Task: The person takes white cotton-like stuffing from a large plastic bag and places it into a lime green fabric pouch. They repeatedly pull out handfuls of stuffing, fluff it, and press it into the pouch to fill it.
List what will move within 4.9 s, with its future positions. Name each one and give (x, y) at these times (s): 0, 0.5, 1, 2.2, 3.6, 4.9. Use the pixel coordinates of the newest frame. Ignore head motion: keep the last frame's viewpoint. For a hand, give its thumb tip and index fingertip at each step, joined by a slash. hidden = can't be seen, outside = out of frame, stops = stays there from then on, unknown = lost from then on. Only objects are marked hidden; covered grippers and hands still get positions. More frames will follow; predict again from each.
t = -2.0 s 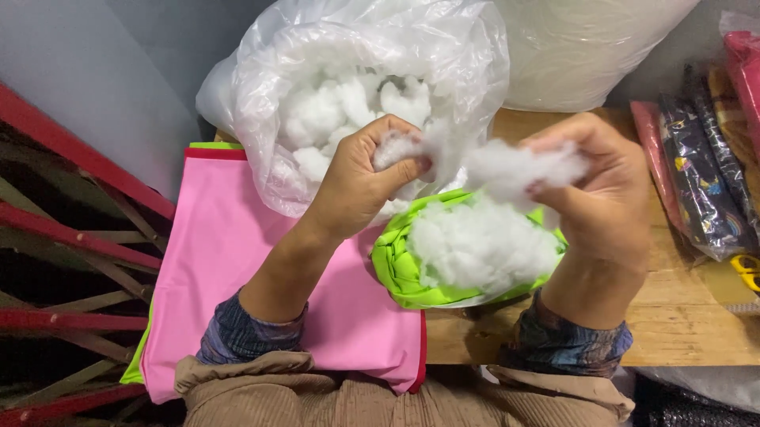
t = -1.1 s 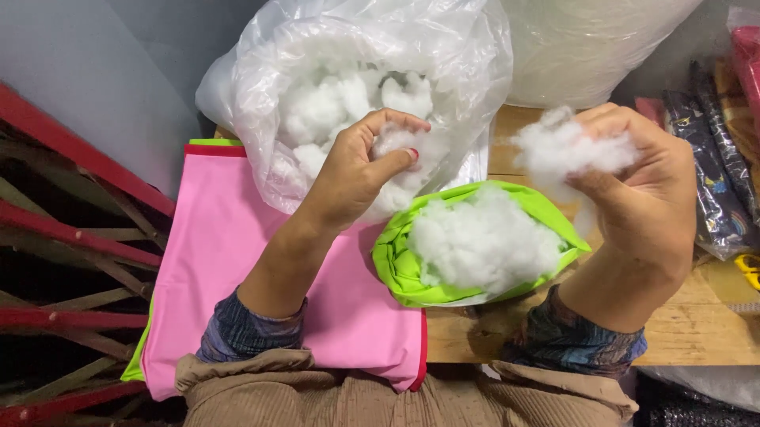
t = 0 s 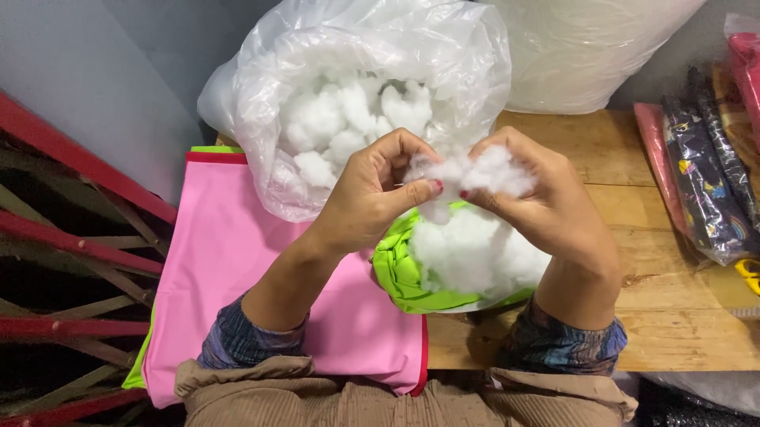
fluffy white stuffing wad: (473, 174) (562, 173) (513, 163) (482, 172) (489, 167) (535, 174)
left hand: (442, 187)/(434, 170) (421, 167)/(405, 165) (424, 176)/(408, 174) (408, 166)/(409, 145) (431, 183)/(417, 171) (435, 196)/(429, 194)
right hand: (462, 195)/(470, 166) (523, 198)/(532, 151) (481, 174)/(486, 165) (471, 196)/(476, 188) (470, 176)/(482, 165) (496, 181)/(514, 168)

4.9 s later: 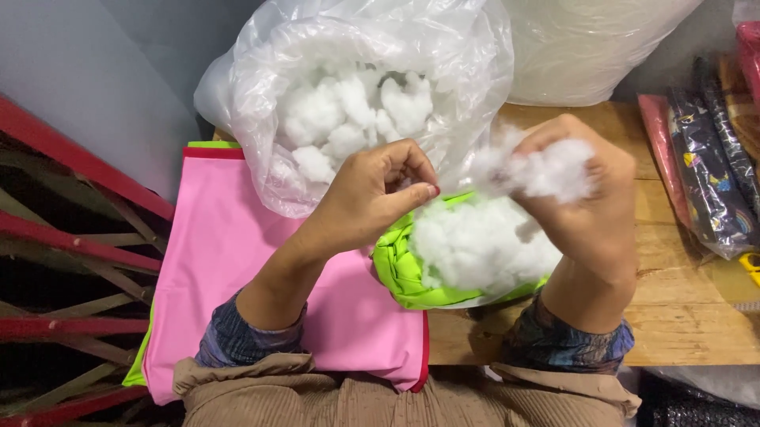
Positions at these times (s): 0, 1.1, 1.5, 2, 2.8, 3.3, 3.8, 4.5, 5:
fluffy white stuffing wad: (540, 170) (554, 202) (491, 234) hidden hidden hidden hidden hidden hidden
dense white stuffing clump: (397, 178) (397, 178) (397, 178) (397, 178) (397, 178) (397, 178) (397, 178) (420, 174) (438, 172)
left hand: (436, 192)/(431, 190) (436, 206)/(431, 195) (497, 255)/(503, 206) (446, 272)/(457, 235) (483, 267)/(484, 220) (469, 269)/(470, 223) (400, 177)/(389, 113) (405, 191)/(403, 122) (439, 193)/(443, 113)
right hand: (500, 177)/(519, 163) (514, 214)/(519, 190) (484, 256)/(481, 201) (484, 256)/(472, 222) (486, 241)/(481, 201) (478, 240)/(470, 208) (417, 235)/(409, 189) (441, 177)/(433, 168) (461, 164)/(469, 153)

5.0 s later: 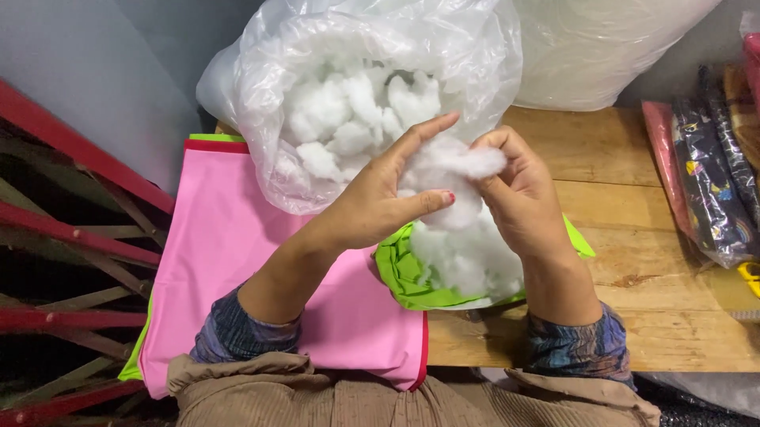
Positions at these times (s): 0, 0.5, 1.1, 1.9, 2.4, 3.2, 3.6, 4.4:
dense white stuffing clump: (449, 176) (437, 198) (433, 212) (438, 206) (439, 205) (446, 207) (450, 188) (460, 198)
left hand: (450, 197)/(456, 116) (452, 197)/(468, 146) (441, 190)/(431, 200) (447, 213)/(448, 170) (445, 198)/(437, 181) (447, 217)/(461, 158) (427, 187)/(448, 150) (426, 204)/(451, 127)
right hand: (472, 168)/(480, 157) (464, 185)/(465, 174) (523, 167)/(526, 167) (465, 210)/(462, 205) (591, 175)/(611, 162) (461, 203)/(461, 200) (535, 177)/(530, 172) (501, 183)/(501, 173)

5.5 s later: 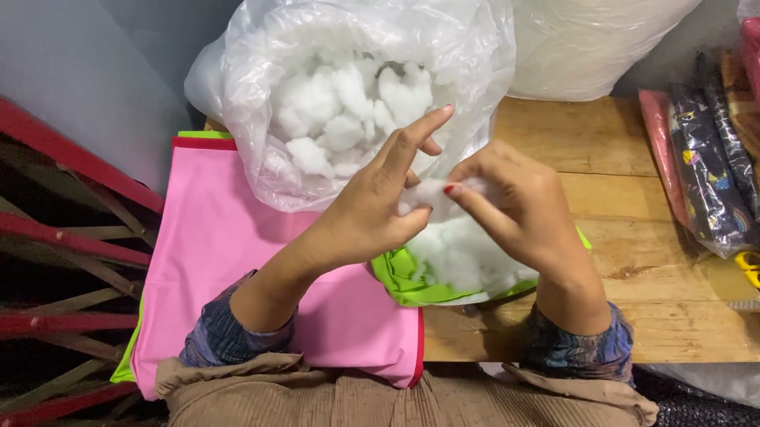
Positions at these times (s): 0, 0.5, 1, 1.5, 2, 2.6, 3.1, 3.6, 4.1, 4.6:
dense white stuffing clump: (442, 197) (464, 158) (434, 177) (448, 196) (490, 176) (511, 162) (463, 200) (480, 182) (503, 177) (540, 177)
left hand: (421, 204)/(448, 116) (417, 175)/(416, 103) (429, 170)/(424, 101) (437, 210)/(439, 114) (435, 202)/(428, 103) (437, 216)/(436, 108) (438, 186)/(420, 99) (435, 197)/(438, 122) (427, 201)/(438, 167) (408, 180)/(416, 145)
right hand: (448, 190)/(455, 184) (499, 138)/(504, 146) (437, 182)/(436, 176) (433, 194)/(435, 186) (493, 178)/(513, 173) (486, 159)/(493, 155) (438, 207)/(438, 158) (460, 179)/(472, 173) (480, 176)/(505, 167) (508, 183)/(529, 127)

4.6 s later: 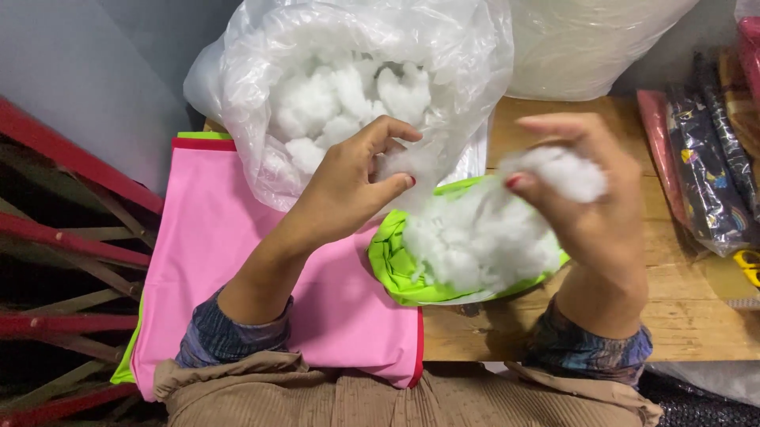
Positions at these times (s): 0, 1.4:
dense white stuffing clump: (540, 176) (479, 173)
left hand: (409, 179)/(417, 145) (426, 179)/(411, 171)
right hand: (509, 181)/(529, 126) (460, 179)/(470, 176)

